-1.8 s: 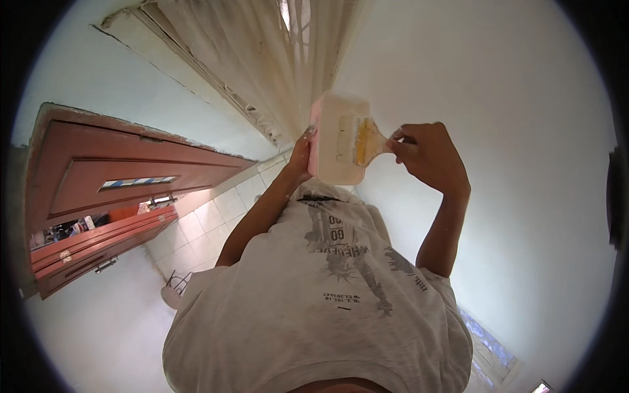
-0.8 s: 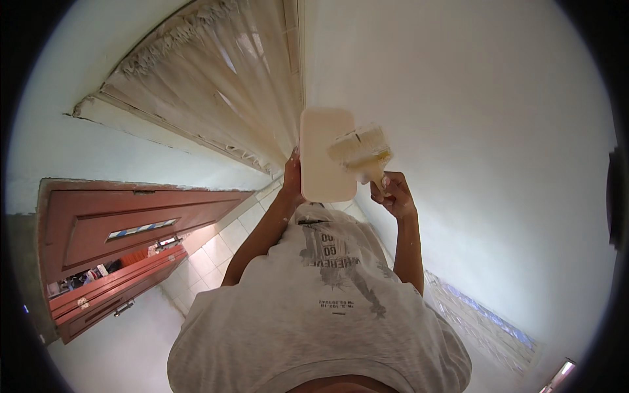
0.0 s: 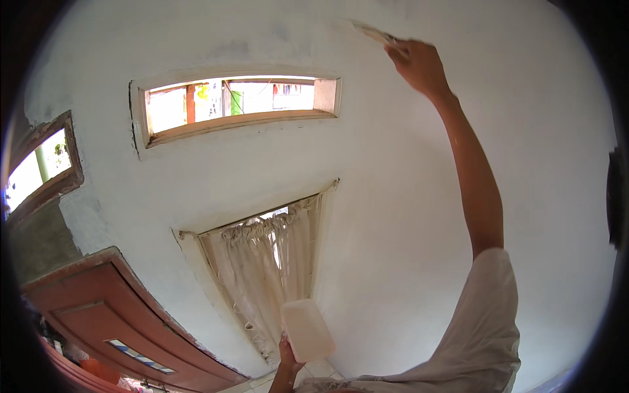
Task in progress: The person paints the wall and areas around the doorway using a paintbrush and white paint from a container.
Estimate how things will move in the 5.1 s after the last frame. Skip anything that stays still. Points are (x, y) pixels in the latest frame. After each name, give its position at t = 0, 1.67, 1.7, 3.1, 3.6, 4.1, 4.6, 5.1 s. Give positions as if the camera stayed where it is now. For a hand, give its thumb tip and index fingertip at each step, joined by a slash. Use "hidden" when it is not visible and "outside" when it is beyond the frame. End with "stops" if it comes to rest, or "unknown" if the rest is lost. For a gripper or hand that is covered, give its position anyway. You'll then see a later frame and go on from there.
pink plastic paint container: (308, 330) (302, 321) (303, 321) (293, 321) (299, 319) stops
wide paintbrush with red-tipped handle: (381, 37) outside outside (350, 15) (380, 9) (367, 63) outside (370, 77)
left hand: (283, 331)/(296, 325) (278, 319)/(294, 311) stops
right hand: (386, 51)/(386, 45) outside outside (370, 23)/(374, 21) (388, 10)/(393, 6) (378, 68)/(380, 65) outside (385, 83)/(387, 80)

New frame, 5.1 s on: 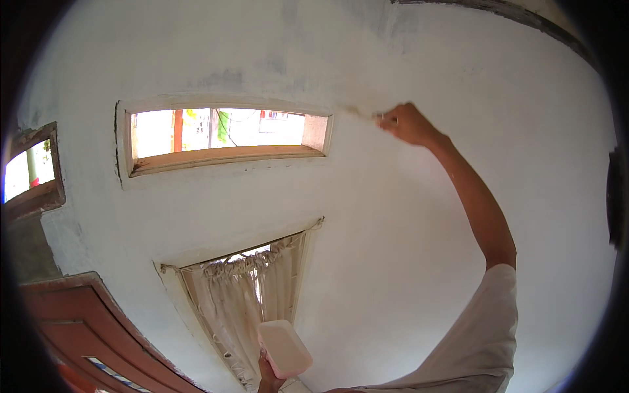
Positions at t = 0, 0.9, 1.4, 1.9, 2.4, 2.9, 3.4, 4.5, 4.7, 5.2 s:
pink plastic paint container: (285, 349) (275, 350) (283, 348) (281, 347) (281, 347) (275, 350) (286, 365) (297, 391) outside outside
wide paintbrush with red-tipped handle: (368, 116) (359, 60) (379, 43) (346, 41) (351, 24) (321, 39) (330, 313) (324, 380) (323, 386) (337, 386)
left hand: (263, 347)/(277, 340) (256, 348)/(270, 341) (259, 348)/(274, 343) (262, 345)/(278, 341) (259, 345)/(273, 337) (255, 351)/(269, 343) (263, 362)/(276, 355) (271, 388)/(292, 380) (274, 392)/(294, 384) (291, 390)/(310, 386)
right hand: (382, 122)/(384, 119) (374, 71)/(380, 67) (385, 43)/(391, 43) (361, 48)/(366, 45) (364, 21)/(372, 18) (340, 55)/(340, 54) (351, 320)/(349, 306) (341, 378)/(336, 381) (343, 384)/(335, 382) (361, 380)/(352, 380)

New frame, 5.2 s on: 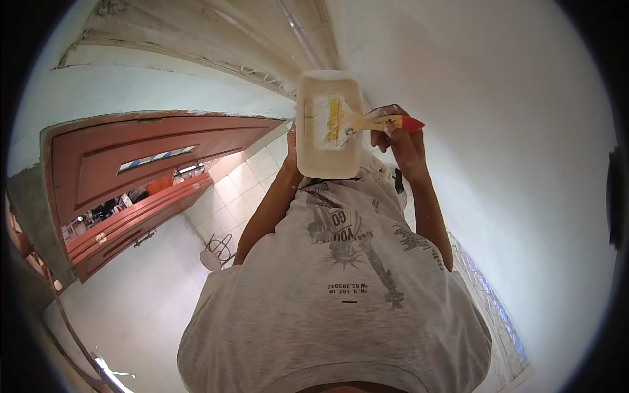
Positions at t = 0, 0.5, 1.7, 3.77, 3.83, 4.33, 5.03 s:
pink plastic paint container: (328, 125) (332, 124) (337, 117) (268, 88) (265, 90) (259, 87) (260, 86)
wide paintbrush with red-tipped handle: (350, 122) (350, 126) (375, 116) hidden hidden hidden hidden
left hand: (297, 115)/(330, 108) (296, 116)/(331, 107) (302, 117)/(330, 105) (244, 97)/(266, 79) (241, 99)/(265, 79) (236, 98)/(259, 78) (235, 96)/(262, 75)
right hand: (390, 124)/(377, 116) (388, 135)/(376, 122) (433, 109)/(408, 109) unknown

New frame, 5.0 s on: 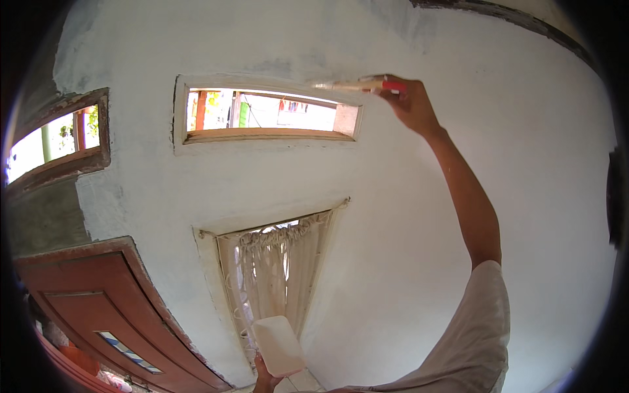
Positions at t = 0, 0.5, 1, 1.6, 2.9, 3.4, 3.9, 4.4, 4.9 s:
wide paintbrush with red-tipped handle: (352, 86) (351, 97) (350, 107) (344, 53) (369, 80) (370, 4) (372, 22) (350, 65) (339, 314)
right hand: (376, 89)/(371, 81) outside (370, 113)/(364, 104) (362, 66)/(361, 55) (389, 83)/(385, 77) (383, 12)/(381, 7) (388, 23)/(382, 23) (373, 79)/(366, 71) (373, 301)/(362, 303)

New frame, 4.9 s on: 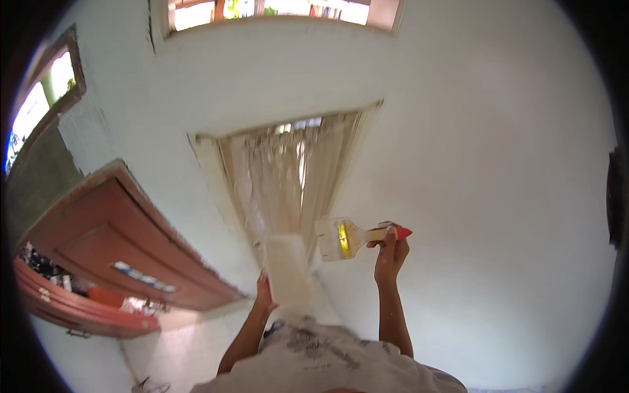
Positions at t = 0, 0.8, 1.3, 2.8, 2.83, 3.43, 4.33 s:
pink plastic paint container: (287, 273) (318, 285) (319, 270) (328, 269) (328, 269) (310, 263) (309, 256)
wide paintbrush with red-tipped handle: (354, 238) (329, 282) (353, 272) (368, 277) (370, 275) (436, 138) (419, 0)
left hand: (266, 267)/(279, 260) (299, 276)/(313, 272) (297, 259)/(315, 256) (309, 256)/(324, 252) (309, 257)/(324, 252) (290, 256)/(309, 252) (286, 251)/(307, 247)
right hand: (394, 229)/(381, 227) (342, 277)/(340, 278) (388, 273)/(377, 273) (372, 289)/(361, 290) (373, 288)/(362, 288) (438, 165)/(445, 149) (441, 5)/(442, 3)

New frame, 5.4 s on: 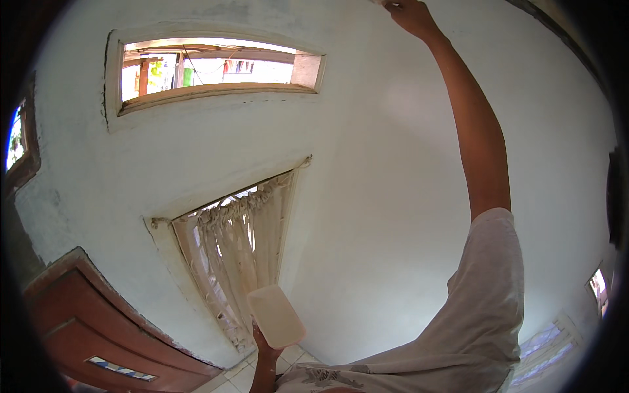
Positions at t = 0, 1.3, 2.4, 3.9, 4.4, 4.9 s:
pink plastic paint container: (275, 316) (275, 321) (271, 319) (266, 337) (259, 341) (275, 344)
wide paintbrush with red-tipped handle: (379, 2) (355, 63) outside outside (284, 112) (313, 317)
left hand: (254, 319)/(271, 308) (251, 325)/(268, 313) (246, 322)/(263, 312) (245, 343)/(260, 332) (237, 348)/(251, 336) (246, 346)/(257, 334)
right hand: (381, 13)/(381, 12) (374, 63)/(371, 63) outside outside (306, 125)/(307, 125) (340, 319)/(331, 315)

